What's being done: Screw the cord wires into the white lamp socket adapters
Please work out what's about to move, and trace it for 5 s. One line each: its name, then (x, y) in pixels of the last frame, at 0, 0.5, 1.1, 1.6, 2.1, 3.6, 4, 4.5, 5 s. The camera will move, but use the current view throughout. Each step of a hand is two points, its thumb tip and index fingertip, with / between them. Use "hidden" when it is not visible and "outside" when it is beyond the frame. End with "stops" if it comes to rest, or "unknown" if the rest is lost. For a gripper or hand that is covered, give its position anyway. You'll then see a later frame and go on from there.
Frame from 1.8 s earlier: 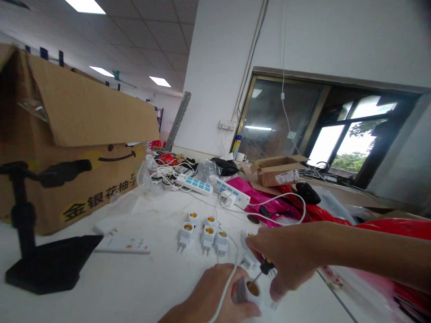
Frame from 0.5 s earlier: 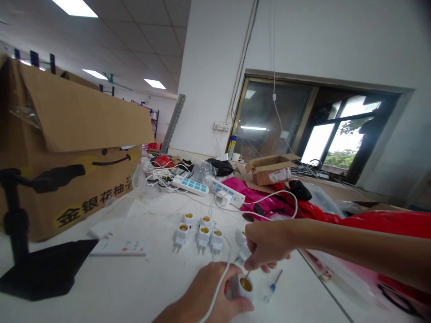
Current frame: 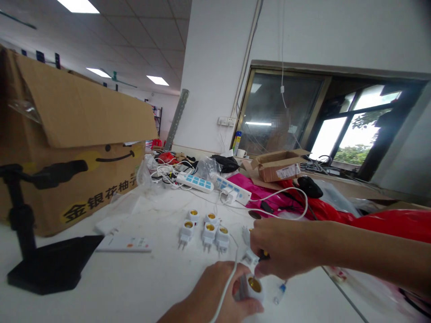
black and yellow screwdriver: (261, 257) (260, 257) (255, 252) (253, 263) (263, 255) (268, 260) (275, 257) (270, 253) (270, 252)
white power cord: (230, 278) (230, 281) (229, 282) (218, 281) (213, 268) (215, 268) stops
left hand: (263, 318)/(253, 293) (263, 315)/(254, 290) (263, 315)/(252, 290) (262, 317)/(248, 294) (253, 313)/(240, 272) (252, 311)/(243, 272) (252, 309)/(241, 269) (255, 311)/(246, 272) (253, 310)/(244, 271)
right hand: (258, 278)/(262, 262) (265, 278)/(262, 264) (257, 276)/(247, 254) (236, 253)/(237, 248) (263, 229)/(250, 225) (275, 232)/(254, 227) (265, 233)/(257, 246) (263, 229)/(255, 236) (267, 228)/(255, 233)

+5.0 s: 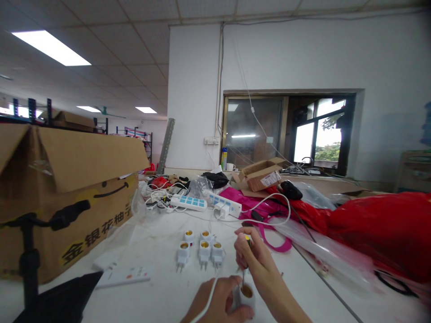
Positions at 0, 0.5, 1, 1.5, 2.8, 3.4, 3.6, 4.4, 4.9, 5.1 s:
black and yellow screwdriver: (246, 253) (249, 255) (243, 253) (245, 252) (244, 263) (245, 262) (247, 259) (244, 264) (241, 261) (241, 261)
right hand: (241, 232)/(236, 240) (251, 229)/(237, 242) (244, 232)/(231, 239) (235, 236)/(237, 244) (237, 237)/(233, 250) (235, 236)/(238, 248) (240, 232)/(234, 243) (237, 235)/(234, 248) (236, 233)/(229, 244) (231, 238)/(235, 247)

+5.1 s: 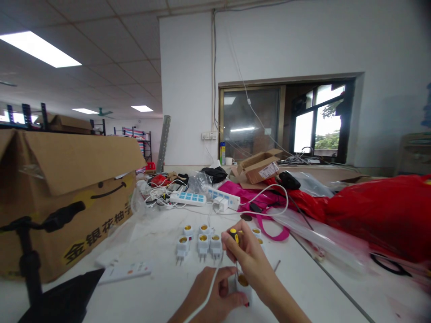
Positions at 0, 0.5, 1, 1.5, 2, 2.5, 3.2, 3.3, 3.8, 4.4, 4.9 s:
black and yellow screwdriver: (235, 251) (239, 250) (234, 251) (234, 251) (236, 249) (239, 248) (233, 246) (235, 249) (242, 244) (235, 245) (237, 245)
left hand: (247, 304)/(241, 289) (247, 303)/(239, 286) (246, 302)/(240, 288) (248, 304)/(240, 286) (248, 303)/(240, 275) (247, 303)/(239, 275) (248, 303)/(241, 287) (248, 303)/(240, 284) (247, 303)/(239, 274) (246, 301)/(242, 288) (248, 303)/(241, 277)
right hand: (225, 230)/(230, 238) (229, 226)/(232, 238) (224, 230)/(227, 238) (228, 226)/(225, 235) (233, 222)/(227, 232) (238, 222)/(230, 239) (230, 225)/(224, 232) (232, 224)/(223, 231) (239, 223)/(232, 230) (227, 227)/(227, 232) (229, 225)/(232, 231)

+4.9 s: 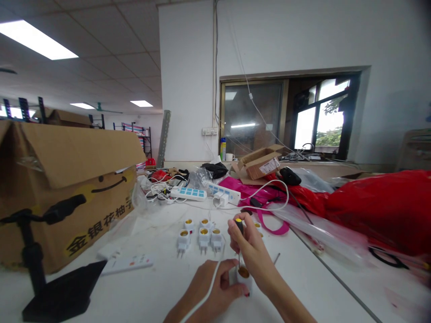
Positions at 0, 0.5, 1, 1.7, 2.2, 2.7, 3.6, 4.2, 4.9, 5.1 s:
black and yellow screwdriver: (239, 238) (240, 240) (237, 240) (246, 242) (248, 242) (242, 239) (244, 237) (243, 240) (246, 245) (248, 241)
right hand: (231, 218)/(233, 225) (229, 223)/(233, 228) (225, 224)/(229, 228) (237, 227)/(241, 234) (244, 225)/(242, 226) (235, 227)/(232, 223) (239, 238)/(238, 231) (242, 244)/(242, 238) (237, 243)/(246, 238) (244, 249)/(245, 231)

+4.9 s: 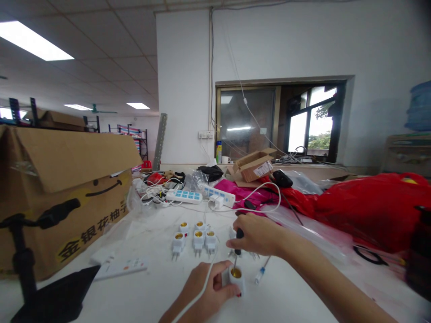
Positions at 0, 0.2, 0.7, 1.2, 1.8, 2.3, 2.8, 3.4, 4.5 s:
black and yellow screwdriver: (238, 246) (240, 242) (231, 243) (232, 241) (244, 246) (254, 258) (265, 271) (251, 269) (251, 267)
left hand: (239, 292)/(232, 264) (238, 292)/(233, 268) (239, 291)/(233, 266) (238, 291)/(232, 265) (239, 295)/(234, 266) (234, 290)/(233, 264) (211, 254)/(217, 261) (218, 252)/(220, 248) (219, 251)/(218, 259)
right hand: (229, 244)/(237, 239) (236, 249)/(237, 232) (237, 253)/(228, 248) (229, 252)/(234, 245) (232, 252)/(245, 251) unknown

